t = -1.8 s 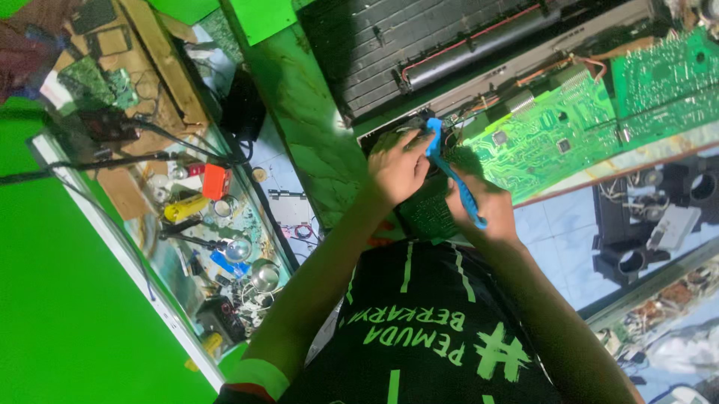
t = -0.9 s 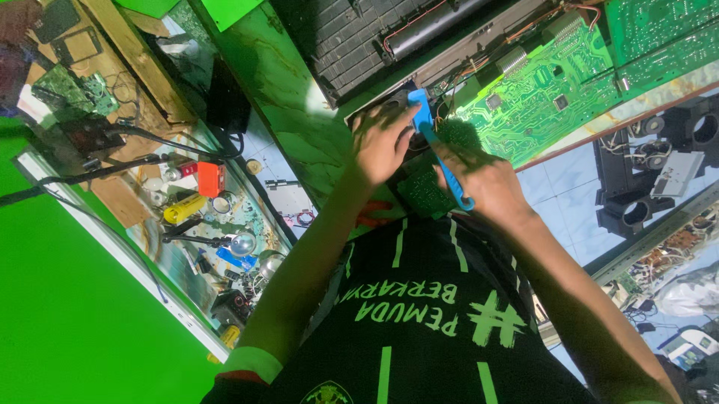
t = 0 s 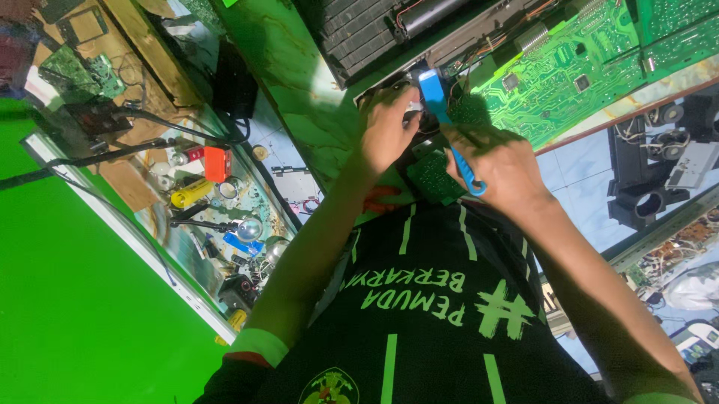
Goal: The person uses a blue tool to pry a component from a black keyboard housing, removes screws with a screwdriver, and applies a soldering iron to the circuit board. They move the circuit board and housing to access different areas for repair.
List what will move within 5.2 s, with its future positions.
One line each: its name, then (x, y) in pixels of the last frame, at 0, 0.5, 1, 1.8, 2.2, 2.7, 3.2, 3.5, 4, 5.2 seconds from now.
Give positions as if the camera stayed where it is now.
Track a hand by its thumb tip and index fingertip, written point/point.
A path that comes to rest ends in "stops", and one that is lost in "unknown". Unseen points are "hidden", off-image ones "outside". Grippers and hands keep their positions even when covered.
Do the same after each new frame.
blue cleaning brush: (448, 132) (442, 127) (445, 132) (439, 133) (439, 127) (457, 129) (424, 164) (389, 182) (315, 198) (289, 151)
left hand: (416, 118)/(417, 99) (411, 117)/(412, 91) (419, 116)/(424, 74) (415, 110)/(419, 65) (415, 112)/(417, 74) (421, 111)/(411, 75) (372, 154)/(361, 141) (346, 166)/(337, 157) (293, 166)/(281, 153) (280, 139)/(263, 115)
right hand: (452, 153)/(446, 126) (447, 154)/(451, 138) (442, 159)/(449, 142) (436, 163)/(436, 133) (437, 151)/(437, 129) (458, 154)/(460, 124) (429, 179)/(419, 158) (391, 200)/(382, 176) (325, 216)/(313, 197) (308, 189)/(295, 172)

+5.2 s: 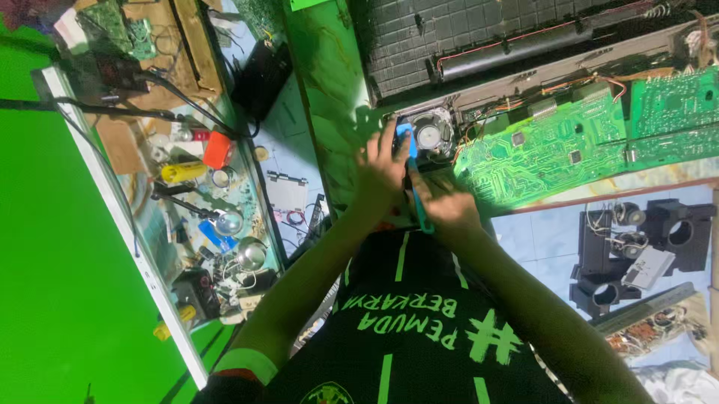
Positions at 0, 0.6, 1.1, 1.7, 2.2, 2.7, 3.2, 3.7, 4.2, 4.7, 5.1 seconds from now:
blue cleaning brush: (412, 174) (417, 173) (442, 160) (448, 200) (380, 198) (380, 173) (489, 180) stops
left hand: (411, 161)/(409, 134) (405, 172)/(411, 143) (415, 173)/(399, 122) (425, 181)/(408, 158) (383, 172)/(382, 160) (392, 165)/(384, 158) (379, 173)/(380, 170) (464, 193)/(460, 191) (570, 180)/(558, 185) (529, 181)/(525, 186) (576, 183)/(571, 179)
right hand: (423, 214)/(411, 196) (410, 196)/(415, 177) (417, 177)/(424, 162) (447, 217)/(432, 191) (395, 228)/(385, 195) (397, 213)/(393, 193) (427, 205)/(417, 193) (570, 203)/(571, 202) (712, 210)/(711, 197) (696, 236)/(687, 236) (717, 237)/(714, 228)

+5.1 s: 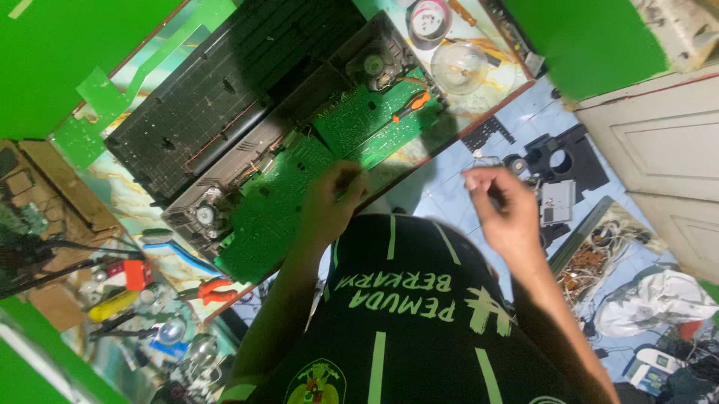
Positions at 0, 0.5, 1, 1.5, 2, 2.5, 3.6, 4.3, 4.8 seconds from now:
small metal screw: hidden hidden hidden hidden hidden hidden (506, 81) (481, 92) (482, 94)
left hand: (364, 179)/(363, 176) (444, 134)/(439, 143) (505, 118)/(494, 98) (505, 121)/(491, 93) (507, 125)/(493, 96) (514, 117)/(495, 115) (500, 86)/(511, 86) (483, 89)/(480, 87) (480, 89)/(485, 89)
right hand: (470, 185)/(467, 178) (537, 95)/(536, 95) (511, 84)/(510, 79) (509, 83)/(502, 74) (507, 84)/(489, 71) (504, 90)/(488, 81) (526, 79)/(520, 65) (525, 62)/(517, 59) (509, 91)/(509, 90)

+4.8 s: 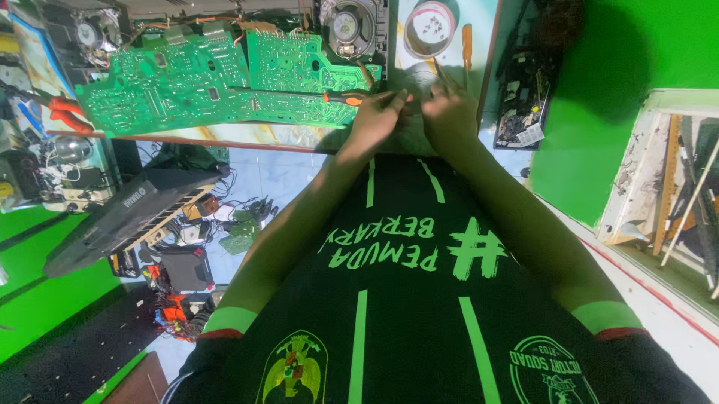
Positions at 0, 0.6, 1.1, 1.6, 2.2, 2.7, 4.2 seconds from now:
yellow-handled screwdriver: (466, 54) (466, 54) (466, 54) (466, 54) (552, 15) (551, 91) (482, 115)
small metal screw: (407, 97) (416, 90) (424, 85) (436, 86) (418, 75) (401, 64) (370, 55)
left hand: (407, 90)/(413, 95) (413, 106)/(418, 109) (423, 86)/(429, 90) (436, 89)/(440, 87) (432, 87)/(439, 76) (400, 68)/(407, 72) (365, 56)/(375, 57)
right hand: (433, 112)/(433, 111) (421, 109)/(429, 100) (433, 91)/(436, 87) (480, 71)/(499, 57) (524, 34)/(539, 26) (529, 76)/(536, 61) (410, 80)/(408, 65)

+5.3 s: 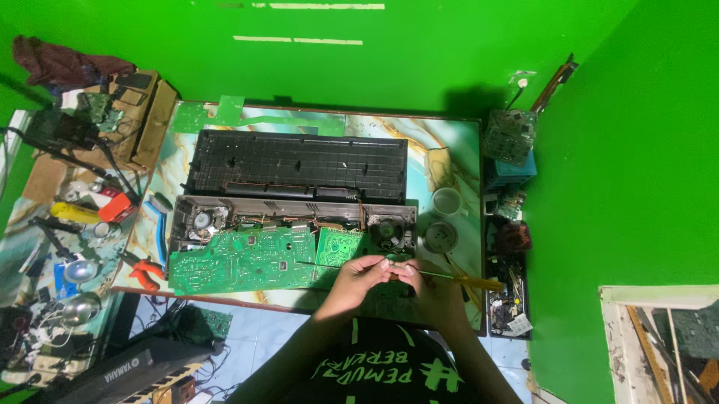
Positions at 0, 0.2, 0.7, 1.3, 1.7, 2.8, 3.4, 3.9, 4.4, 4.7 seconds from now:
yellow-handled screwdriver: (458, 278) (458, 275) (458, 272) (448, 261) (446, 263) (429, 266) (418, 268) (415, 265) (420, 266) (421, 262)
left hand: (384, 265)/(391, 262) (383, 263)/(389, 260) (383, 266)/(390, 262) (378, 258)/(385, 254) (386, 265)/(388, 257) (378, 263)/(374, 234) (380, 262)/(376, 234) (377, 264)/(379, 240) stops

